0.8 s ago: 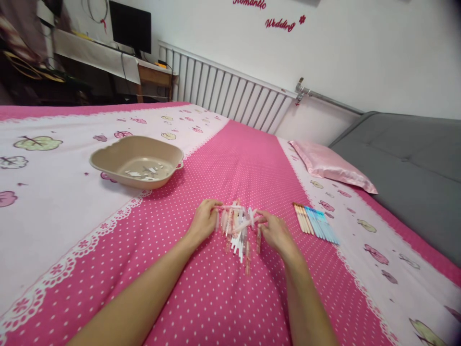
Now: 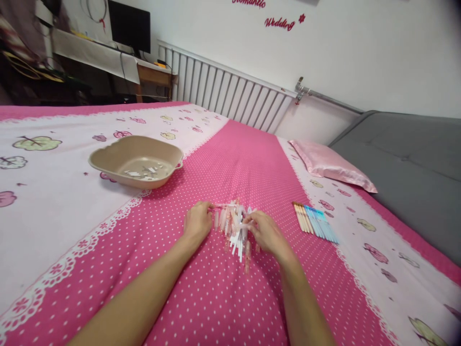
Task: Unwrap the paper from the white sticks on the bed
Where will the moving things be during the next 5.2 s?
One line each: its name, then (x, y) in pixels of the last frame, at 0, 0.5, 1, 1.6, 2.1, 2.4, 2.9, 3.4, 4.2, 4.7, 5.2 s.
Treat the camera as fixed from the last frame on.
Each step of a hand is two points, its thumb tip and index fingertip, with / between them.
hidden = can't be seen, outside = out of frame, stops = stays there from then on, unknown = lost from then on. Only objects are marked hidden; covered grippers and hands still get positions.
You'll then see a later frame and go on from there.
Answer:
white pen refill with lilac grip: hidden hidden hidden hidden hidden (247, 220) (260, 203) (254, 205) (225, 194) (217, 193) (237, 207)
left hand: (209, 212)/(214, 209) (211, 214)/(215, 213) (218, 219)/(226, 218) (224, 210)/(221, 215) (222, 209)/(217, 216) (225, 211)/(220, 218) (236, 223)/(233, 226) (238, 225)/(235, 228) (227, 206)/(227, 207) (220, 203)/(219, 210) (235, 219)/(233, 225)
right hand: (249, 224)/(244, 225) (262, 220)/(258, 218) (243, 222)/(240, 210) (249, 233)/(237, 233) (245, 237)/(237, 239) (247, 219)/(239, 217) (266, 203)/(282, 178) (259, 205)/(270, 180) (256, 211)/(258, 190) (249, 219)/(245, 209) (242, 228)/(240, 206)

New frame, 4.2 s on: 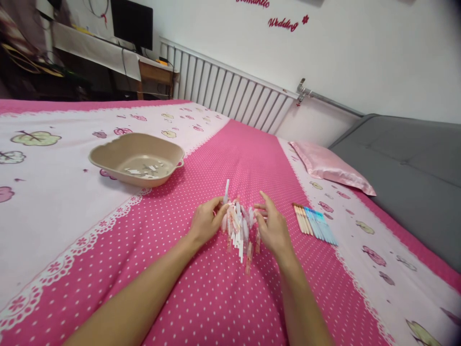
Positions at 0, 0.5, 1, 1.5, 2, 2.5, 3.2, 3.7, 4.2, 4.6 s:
white pen refill with lilac grip: (226, 193) (219, 192) (238, 207) (236, 206) (224, 192) (210, 188) (210, 192) (216, 195) stops
left hand: (228, 206)/(228, 207) (222, 202)/(220, 210) (236, 219)/(234, 225) (234, 217)/(232, 223) (226, 204)/(225, 207) (214, 195)/(214, 202) (212, 199)/(210, 208) (219, 202)/(218, 209) (219, 201)/(218, 207) (221, 201)/(219, 205)
right hand: (258, 211)/(259, 190) (250, 219)/(246, 209) (243, 228)/(241, 206) (259, 227)/(252, 217) (276, 222)/(271, 216) (267, 221)/(265, 217) (257, 220)/(254, 216) (264, 230)/(263, 233) (254, 240)/(252, 240) (267, 223)/(261, 222)

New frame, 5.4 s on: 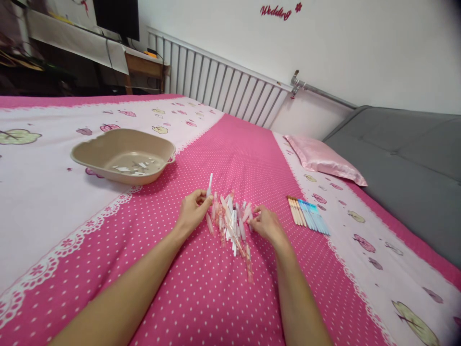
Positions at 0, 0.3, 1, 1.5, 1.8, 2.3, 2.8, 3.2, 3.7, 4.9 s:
white pen refill with lilac grip: (210, 187) (210, 188) (211, 188) (226, 195) (235, 209) (237, 210) (235, 210) (234, 210) (235, 211) (235, 221)
pale pink pen barrel: hidden hidden (240, 230) (247, 203) (268, 186) (266, 187) (257, 189) (252, 192) (254, 192) (247, 194)
left hand: (214, 197)/(212, 200) (214, 197)/(212, 200) (215, 197)/(213, 199) (225, 206)/(223, 209) (231, 218)/(231, 218) (231, 219)/(232, 219) (232, 218)/(233, 218) (232, 217)/(234, 218) (235, 217)/(238, 223) (238, 224)/(239, 232)
right hand: (250, 220)/(253, 213) (245, 223)/(248, 222) (236, 241)/(243, 234) (245, 212)/(251, 192) (259, 194)/(277, 173) (255, 195)/(274, 173) (246, 198)/(262, 175) (241, 201)/(257, 177) (239, 200)/(249, 180) (238, 205)/(238, 203)

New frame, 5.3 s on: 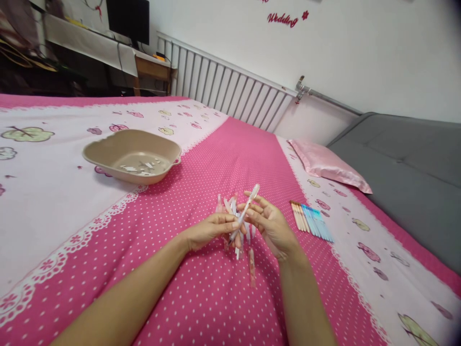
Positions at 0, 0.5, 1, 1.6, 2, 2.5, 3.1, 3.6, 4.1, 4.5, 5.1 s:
white pen refill with lilac grip: (238, 224) (238, 223) (238, 222) (238, 226) (239, 226) (239, 224) (237, 224) (238, 219) (235, 218) (240, 215) (239, 221)
left hand: (241, 224)/(247, 234) (241, 225)/(246, 234) (241, 223)/(246, 234) (241, 230)/(245, 237) (242, 230)/(246, 238) (241, 227)/(245, 235) (240, 226)/(246, 234) (242, 225)/(243, 231) (244, 229)/(231, 230) (242, 222)/(238, 229) (239, 219)/(249, 231)
right hand: (247, 209)/(247, 194) (244, 210)/(245, 196) (246, 209)/(245, 193) (243, 215)/(242, 196) (242, 213)/(240, 198) (245, 212)/(243, 195) (244, 211)/(239, 194) (242, 211)/(240, 198) (237, 212)/(238, 202) (247, 206)/(247, 195) (252, 204)/(250, 191)

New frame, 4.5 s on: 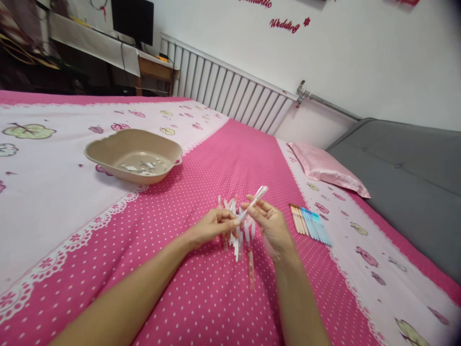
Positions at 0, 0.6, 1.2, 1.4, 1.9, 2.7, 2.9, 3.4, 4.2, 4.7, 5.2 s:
white pen refill with lilac grip: (241, 216) (240, 223) (237, 224) (237, 222) (241, 218) (258, 257) (258, 257) (258, 257) (258, 257) (254, 260) (290, 287)
pale pink pen barrel: (258, 195) (260, 193) (249, 196) (248, 195) (253, 199) (235, 236) (235, 236) (235, 236) (235, 236) (236, 243) (279, 252)
left hand: (243, 223)/(239, 231) (240, 221)/(249, 233) (240, 225)/(245, 233) (241, 226)/(244, 233) (246, 227)/(240, 235) (231, 195)/(228, 223) (232, 191)/(225, 229) (230, 194)/(215, 228) (209, 192)/(204, 199) (197, 220)/(193, 207) (172, 245)/(174, 223)
right hand: (247, 208)/(248, 197) (253, 206)/(251, 193) (242, 212)/(240, 201) (242, 212)/(239, 201) (242, 206)/(238, 203) (255, 204)/(238, 221) (282, 204)/(246, 234) (285, 209)/(250, 239) (249, 208)/(248, 226) (253, 263)/(250, 256) (294, 291)/(289, 282)

